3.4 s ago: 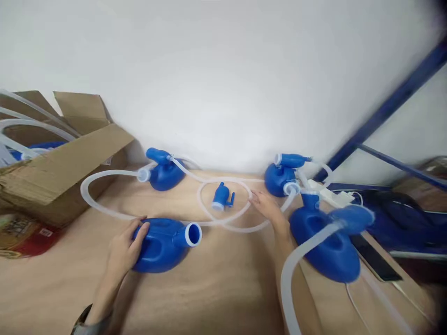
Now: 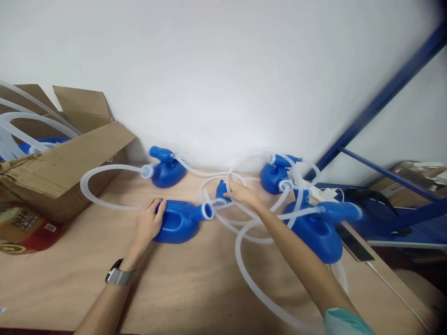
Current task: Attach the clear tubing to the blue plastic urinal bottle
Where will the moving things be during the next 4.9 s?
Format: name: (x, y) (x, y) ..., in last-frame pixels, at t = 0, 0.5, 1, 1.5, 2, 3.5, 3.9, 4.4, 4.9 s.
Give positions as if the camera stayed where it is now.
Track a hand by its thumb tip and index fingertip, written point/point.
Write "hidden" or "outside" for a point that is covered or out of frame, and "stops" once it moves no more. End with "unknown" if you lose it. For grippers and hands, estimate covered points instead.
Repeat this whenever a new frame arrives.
blue plastic urinal bottle: (177, 221) (170, 220) (166, 221) (164, 221) (165, 221) (178, 239) (179, 239) (182, 238) (180, 242)
clear tubing with white cap: (269, 155) (263, 155) (257, 151) (251, 152) (251, 151) (248, 171) (243, 173) (244, 170) (248, 176)
left hand: (164, 201)/(165, 202) (156, 200)/(158, 202) (151, 201)/(153, 204) (150, 201)/(152, 203) (154, 200)/(154, 203) (175, 219)/(173, 225) (179, 235)/(176, 229) (185, 235)/(177, 228) (189, 234)/(197, 216)
right hand: (223, 193)/(225, 176) (213, 209)/(208, 201) (222, 207)/(211, 204) (191, 220)/(188, 194) (188, 222)/(185, 186) (209, 213)/(203, 222) (207, 212)/(200, 212) (216, 204)/(210, 203) (205, 216)/(207, 214)

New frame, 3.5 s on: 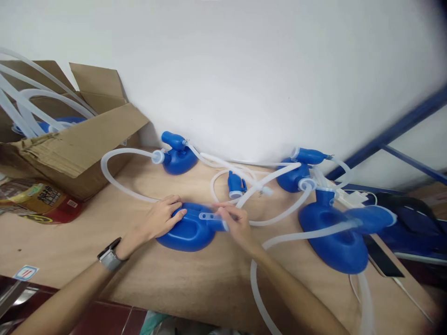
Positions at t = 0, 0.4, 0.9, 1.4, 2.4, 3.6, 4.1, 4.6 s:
blue plastic urinal bottle: (187, 228) (190, 222) (192, 220) (188, 238) (194, 237) stops
clear tubing with white cap: (269, 166) (262, 167) (263, 164) (267, 171) (274, 170) stops
left hand: (185, 209)/(182, 213) (188, 225)/(185, 218) (194, 226)/(187, 217) (198, 225)/(208, 208) (210, 220)/(211, 212) (209, 227)/(213, 220) (209, 223)/(214, 220) (210, 215)/(212, 218)
right hand: (221, 207)/(213, 215) (219, 206)/(211, 204) (228, 199)/(221, 195) (216, 210)/(218, 207) (214, 210)/(220, 210) (218, 211)/(223, 204) stops

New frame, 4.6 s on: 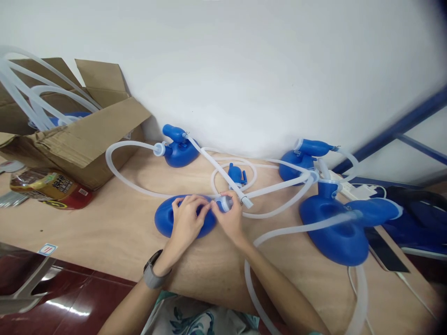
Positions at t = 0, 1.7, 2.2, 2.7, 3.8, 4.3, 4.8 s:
blue plastic urinal bottle: (186, 217) (186, 213) (200, 228) stops
clear tubing with white cap: (274, 162) (267, 162) (294, 128) (274, 150) (280, 163) (282, 163) (289, 162)
blue funnel receiver with hook: (236, 175) (236, 175) (239, 173) (227, 155) (205, 213) (214, 206) (204, 209)
left hand: (207, 203)/(210, 206) (197, 199)/(198, 195) (249, 182)/(244, 173) (222, 162)/(223, 146) (194, 225)/(208, 219) (190, 219)/(205, 235) (193, 214)/(209, 223)
right hand: (215, 201)/(221, 195) (299, 174)/(289, 168) (398, 193)/(415, 179) (313, 218)/(306, 211) (258, 195)/(262, 209) (262, 190)/(259, 221) (274, 203)/(254, 206)

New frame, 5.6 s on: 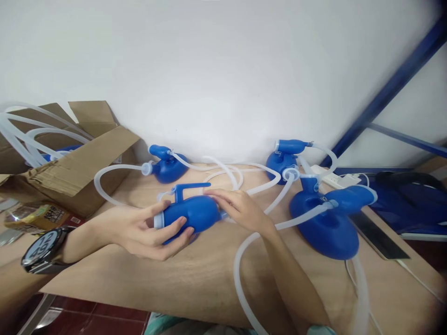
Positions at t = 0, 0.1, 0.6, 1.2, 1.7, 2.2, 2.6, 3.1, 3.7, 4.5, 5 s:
clear tubing with white cap: (248, 167) (249, 167) (248, 166) (245, 166) (237, 165) (242, 161) (243, 162) (240, 163) (241, 162) (236, 164) hidden
blue funnel receiver with hook: (190, 216) (190, 215) (191, 218) (196, 237) (194, 234) (178, 195) (177, 203) (171, 212) (169, 210) (165, 231) hidden
left hand: (171, 220)/(185, 235) (172, 219)/(185, 234) (178, 226)/(190, 231) (198, 247)/(194, 219) (199, 233)/(196, 213) (185, 210)/(179, 184) (184, 216)/(180, 188) (181, 225)/(179, 198) (179, 222)/(175, 196) (177, 242)/(168, 222) unknown
right hand: (215, 195)/(204, 197) (215, 194)/(207, 199) (229, 191)/(211, 180) (233, 198)/(209, 187) (229, 199)/(207, 186) (243, 178)/(227, 173) (228, 186)/(218, 191) (213, 201)/(210, 205) (222, 182)/(213, 180) (207, 188)/(208, 186) (184, 218)/(187, 196)

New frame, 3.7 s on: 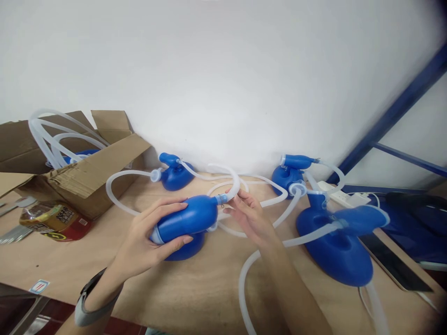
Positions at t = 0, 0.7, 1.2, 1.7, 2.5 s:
clear tubing with white cap: (251, 176) (246, 177) hidden hidden (201, 189)
blue funnel receiver with hook: (187, 220) (182, 240) hidden hidden (165, 220)
left hand: (188, 231)/(187, 205) (184, 252)/(178, 230) unknown
right hand: (233, 194)/(223, 192) (217, 199)/(216, 197) (190, 228)/(194, 205) (192, 235)/(193, 218) (194, 246)/(195, 225)

